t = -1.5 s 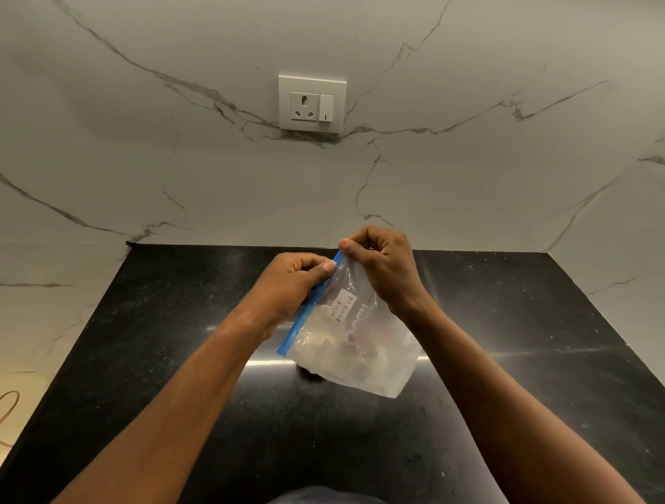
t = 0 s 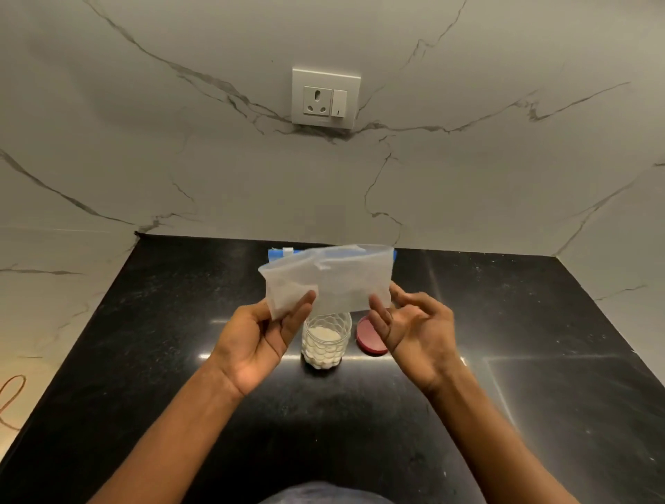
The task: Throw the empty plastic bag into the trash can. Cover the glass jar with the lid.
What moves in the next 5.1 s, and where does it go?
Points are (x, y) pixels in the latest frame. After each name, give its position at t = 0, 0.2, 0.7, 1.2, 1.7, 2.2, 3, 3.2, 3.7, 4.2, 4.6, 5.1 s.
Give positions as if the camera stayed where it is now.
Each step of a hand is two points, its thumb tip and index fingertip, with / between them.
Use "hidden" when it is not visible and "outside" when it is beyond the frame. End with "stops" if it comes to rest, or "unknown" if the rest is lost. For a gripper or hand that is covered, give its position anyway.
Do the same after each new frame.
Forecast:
clear plastic zip bag with blue seal: (329, 280) (335, 283) (331, 301) (291, 319) (200, 341) (5, 446) (73, 501) outside outside outside hidden hidden
left hand: (284, 300)/(296, 281) (292, 304)/(302, 282) (320, 298)/(327, 289) (306, 311)/(315, 308) (194, 353)/(217, 337) outside outside outside outside outside outside (271, 385)/(253, 342)
right hand: (394, 298)/(374, 280) (351, 317)/(352, 286) (347, 296)/(358, 278) (312, 336)/(319, 296) (213, 394)/(197, 345) outside outside outside outside outside outside (329, 370)/(329, 366)

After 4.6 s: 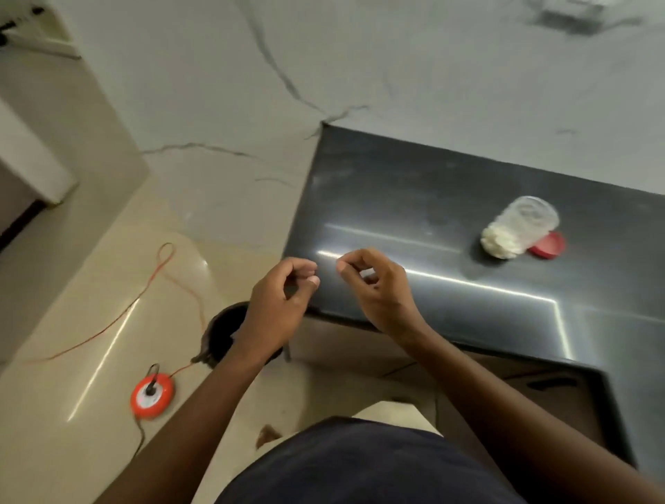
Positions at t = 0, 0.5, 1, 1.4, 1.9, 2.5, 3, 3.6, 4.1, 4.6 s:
textured glass jar with white contents: (519, 228) (519, 228) (527, 235) (526, 234) (518, 246) (516, 253) (517, 255) (518, 253) (518, 254) (513, 254)
red round jar lid: (549, 245) (549, 245) (550, 251) (617, 193) (556, 220) (539, 224) stops
left hand: (314, 279)/(315, 270) (525, 254)/(506, 219) (584, 253)/(555, 208) (584, 249)/(557, 207) (585, 250)/(554, 206) (576, 254)/(544, 214) (575, 255)/(546, 218) (577, 255)/(544, 219) stops
right hand: (341, 266)/(341, 272) (570, 256)/(571, 253) (563, 261)/(551, 235) (639, 186)/(655, 173) (571, 234)/(573, 209) (554, 224)/(555, 201) (545, 218)/(557, 209) (552, 217)/(559, 208) (549, 208)/(571, 213) (561, 235)/(535, 206)

